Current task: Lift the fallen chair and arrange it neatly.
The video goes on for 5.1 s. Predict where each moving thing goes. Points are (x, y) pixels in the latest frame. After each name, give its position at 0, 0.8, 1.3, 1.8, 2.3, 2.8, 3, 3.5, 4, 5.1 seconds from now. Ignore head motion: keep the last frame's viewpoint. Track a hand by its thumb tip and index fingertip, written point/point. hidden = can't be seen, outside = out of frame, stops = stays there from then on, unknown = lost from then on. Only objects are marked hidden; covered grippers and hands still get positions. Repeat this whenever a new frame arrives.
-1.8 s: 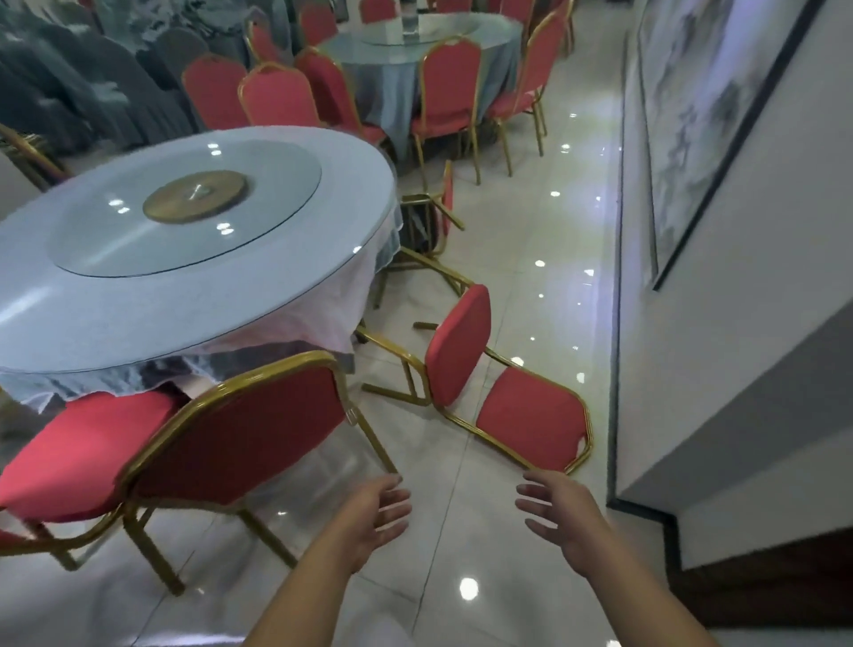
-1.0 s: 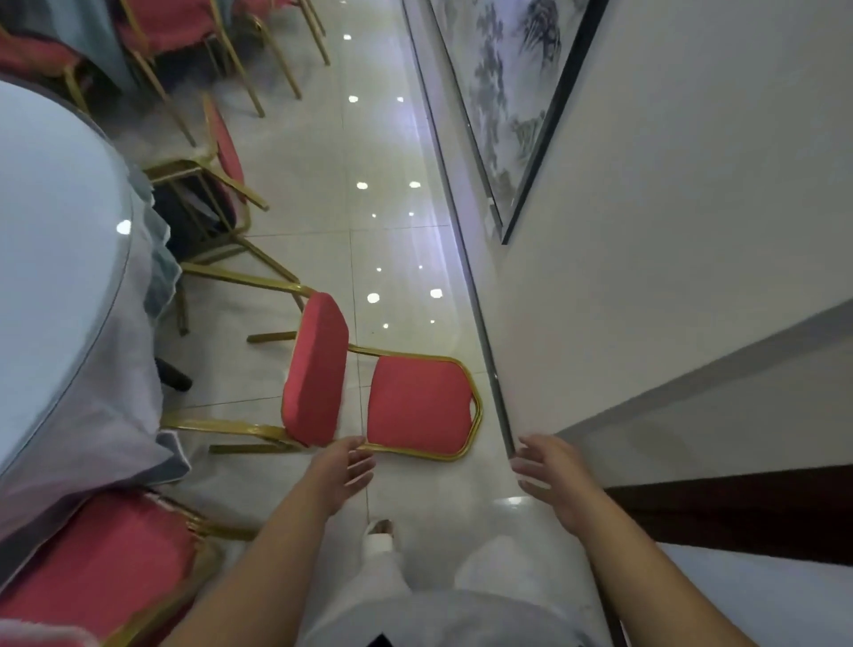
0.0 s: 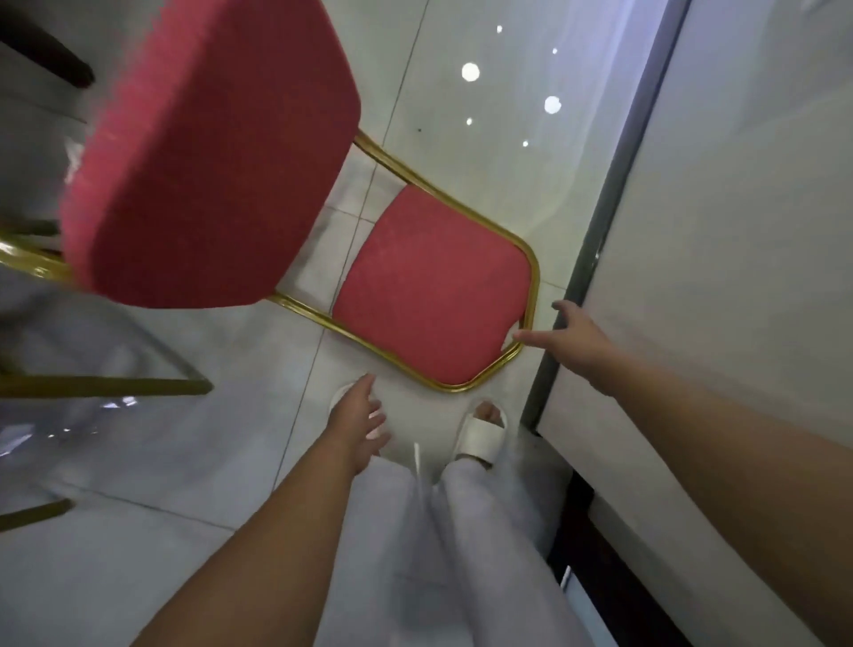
red banquet chair with gold frame: (320, 227) (370, 276) (342, 261) outside (95, 113) stops
left hand: (377, 376)/(383, 389) (376, 373)/(398, 388) (356, 491)/(386, 511) unknown
right hand: (510, 336)/(550, 305) (488, 268)/(504, 274) (643, 255)/(655, 221) unknown

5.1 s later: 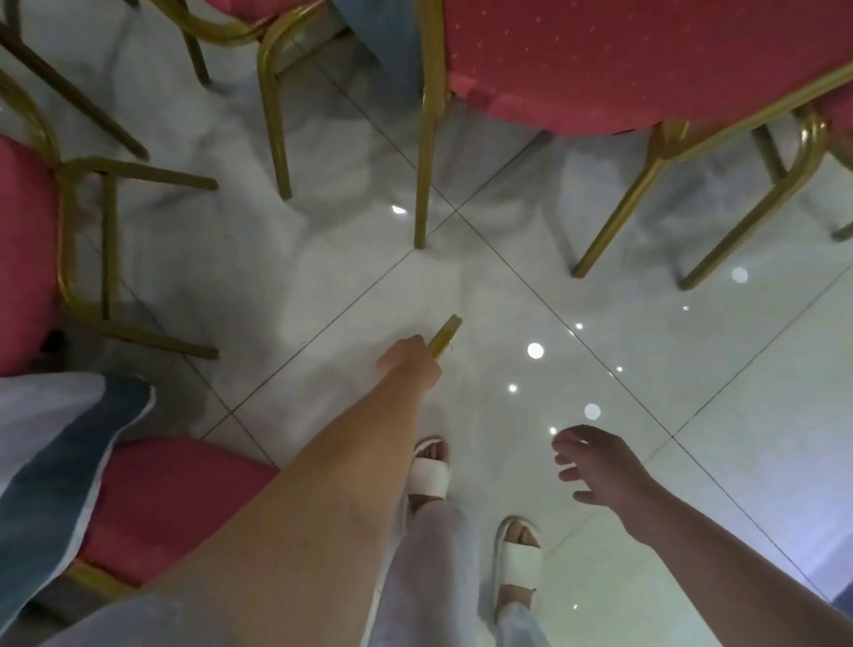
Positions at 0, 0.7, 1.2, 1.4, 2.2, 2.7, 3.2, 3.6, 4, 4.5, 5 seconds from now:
red banquet chair with gold frame: (273, 480) (228, 580) (162, 638) outside outside outside outside stops
left hand: (424, 367)/(419, 352) outside/(319, 561) unknown
right hand: (555, 452)/(550, 449) (466, 479)/(436, 352) outside unknown

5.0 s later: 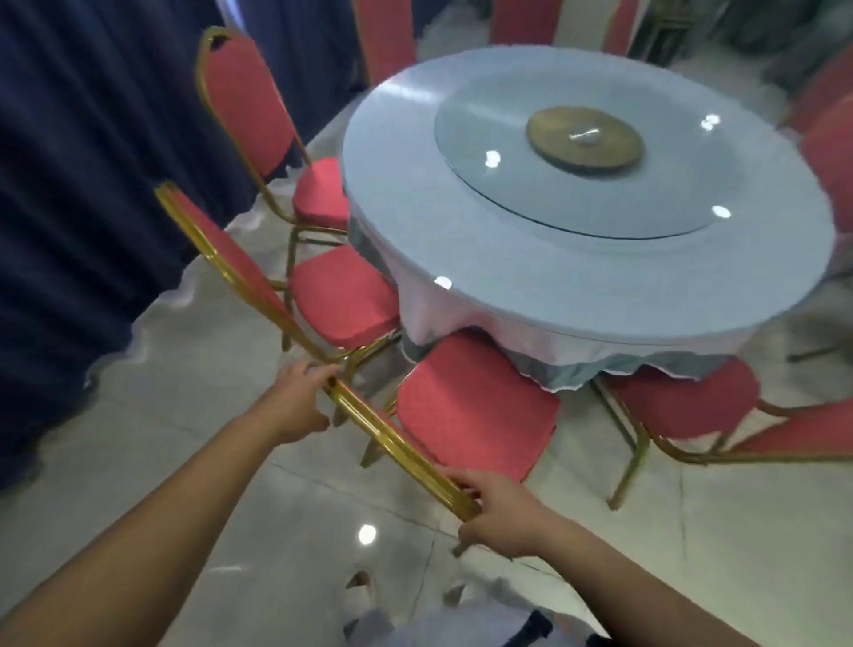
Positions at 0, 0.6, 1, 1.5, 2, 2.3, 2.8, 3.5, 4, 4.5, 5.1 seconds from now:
red banquet chair with gold frame: (446, 427) (483, 476) (489, 417) (484, 395) (498, 408) (482, 403) stops
red banquet chair with gold frame: (296, 293) (296, 293) (296, 293) (296, 293) (296, 293) (296, 293) (296, 293) (291, 270) (304, 278) (303, 264) (318, 266)
left hand: (328, 424)/(338, 369) (411, 510)/(450, 493) (430, 430)/(452, 425) (430, 402)/(446, 392) (355, 410)/(351, 358) (253, 371)/(254, 334) (143, 259)/(135, 215) (166, 198)/(184, 195) (167, 191)/(188, 198) (180, 171)/(187, 176) (201, 171)/(215, 178)
right hand: (459, 539)/(431, 466) (604, 619)/(570, 548) (565, 472)/(574, 452) (570, 450)/(576, 444) (448, 407)/(445, 388) (315, 368)/(314, 352) (193, 262)/(216, 232) (161, 211)/(196, 198) (204, 248)/(228, 240) (209, 223)/(209, 220) (229, 216)/(241, 220)

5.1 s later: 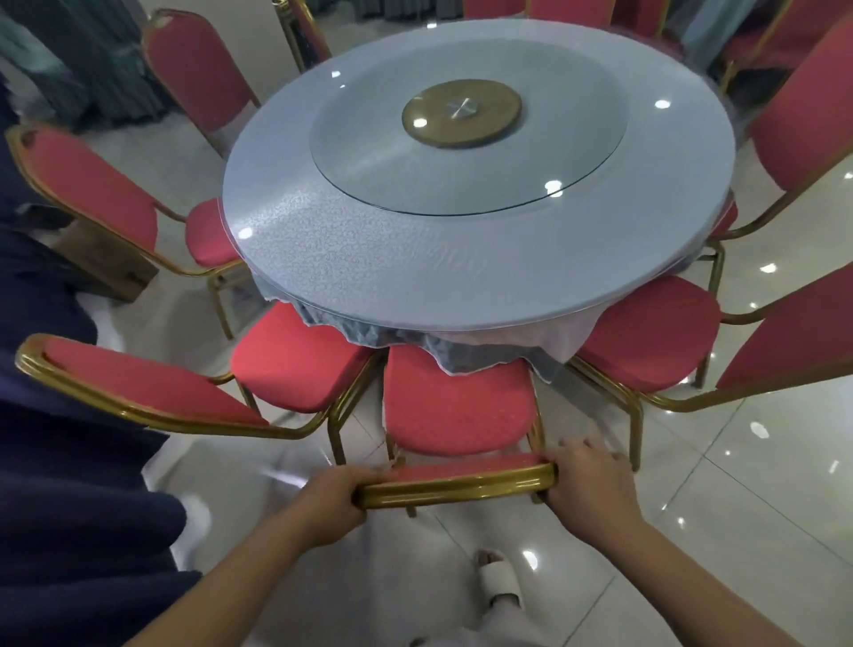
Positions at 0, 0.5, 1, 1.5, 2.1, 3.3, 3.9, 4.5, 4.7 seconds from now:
red banquet chair with gold frame: (457, 430) (453, 442) (438, 437) stops
red banquet chair with gold frame: (240, 376) (240, 376) (240, 376) (205, 364) (187, 359) (108, 320) (55, 190) stops
left hand: (367, 506)/(398, 486) (335, 538)/(365, 468) (69, 510)/(72, 477) (44, 386)/(69, 338) (41, 350)/(73, 354) outside/(41, 287) outside outside outside
right hand: (536, 477)/(536, 464) (442, 553)/(430, 472) (102, 514)/(135, 454) (99, 418)/(108, 387) (97, 411)/(120, 388) (6, 317)/(37, 325) (19, 238)/(27, 234) outside (4, 138)/(9, 135)

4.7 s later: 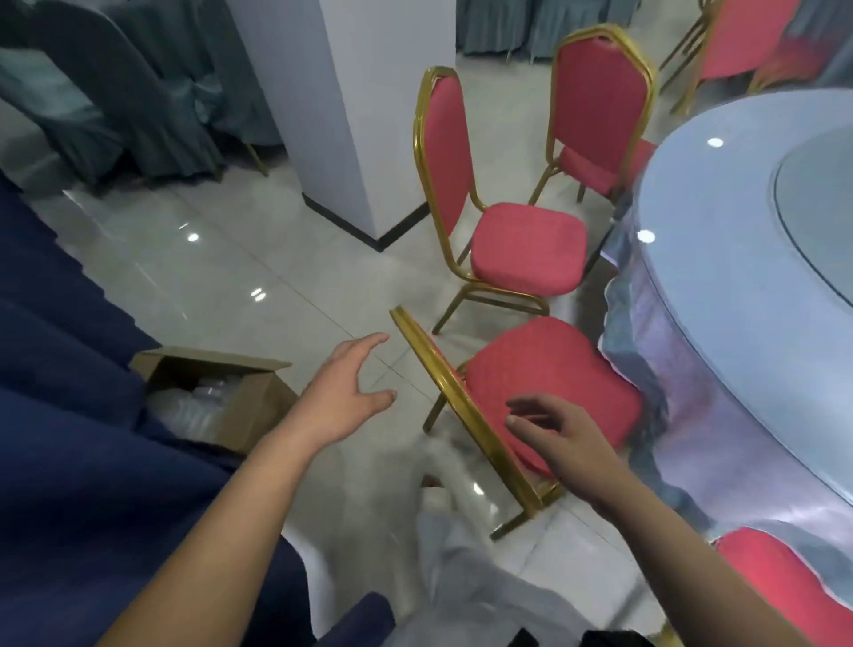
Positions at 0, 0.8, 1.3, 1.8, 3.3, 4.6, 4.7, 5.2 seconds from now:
red banquet chair with gold frame: (513, 398) (503, 399) (485, 405) (558, 379) (561, 365) stops
red banquet chair with gold frame: (490, 213) (490, 213) (490, 213) (490, 213) (490, 213) (502, 222) (514, 224) (530, 239)
left hand: (395, 392)/(387, 334) (398, 326)/(436, 340) (375, 297)/(389, 314) (468, 263)/(491, 277) (419, 75)/(445, 48) (456, 80)/(466, 89) (468, 82)/(477, 90) (472, 88)/(490, 98)
right hand: (505, 419)/(500, 405) (428, 393)/(472, 385) (398, 420)/(419, 413) (509, 388)/(509, 371) (416, 67)/(440, 83) (440, 105)/(447, 115) (453, 104)/(461, 118) (472, 102)/(478, 128)

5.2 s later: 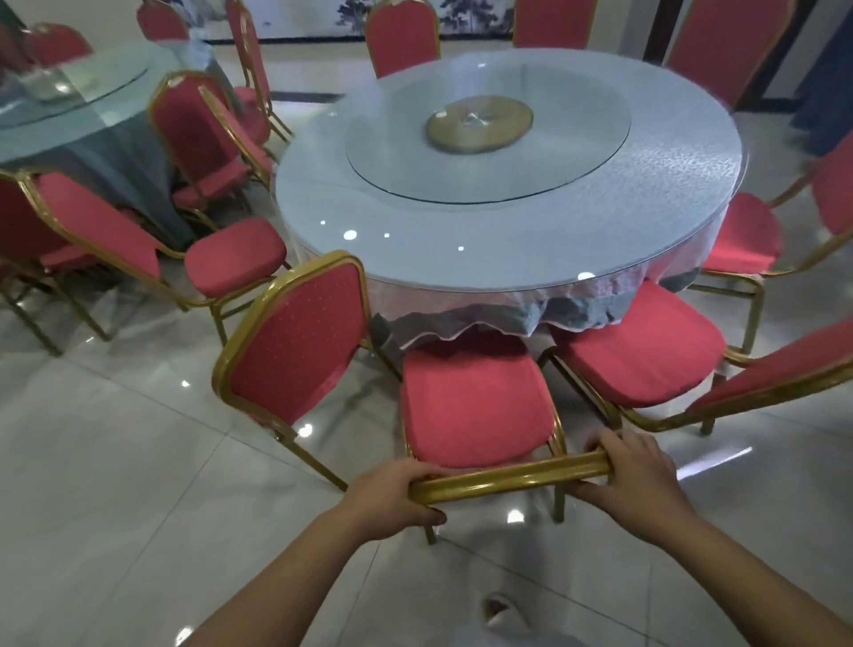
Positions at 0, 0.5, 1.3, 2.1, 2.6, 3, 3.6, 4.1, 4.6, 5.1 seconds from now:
red banquet chair with gold frame: (486, 430) (496, 435) (496, 435) (483, 433) (459, 427) (452, 402) (482, 401) stops
red banquet chair with gold frame: (293, 350) (291, 343) (215, 353) (197, 368) (197, 368) (197, 368) (197, 368) (193, 355) (192, 354) (177, 359)
left hand: (446, 520)/(455, 475) (269, 358)/(243, 306) (77, 379)/(89, 358) (429, 534)/(450, 471) (352, 479)/(385, 459) (332, 416)/(354, 405) (145, 396)/(144, 361) (64, 397)/(57, 354) (34, 372)/(71, 348) (6, 344)/(33, 338)
right hand: (558, 482)/(585, 463) (361, 456)/(367, 430) (150, 397)/(162, 390) (506, 517)/(524, 450) (499, 483)/(518, 480) (460, 436)/(477, 439) (218, 404)/(237, 378) (134, 357)/(149, 309) (144, 336)/(148, 334) (52, 391)/(36, 382)

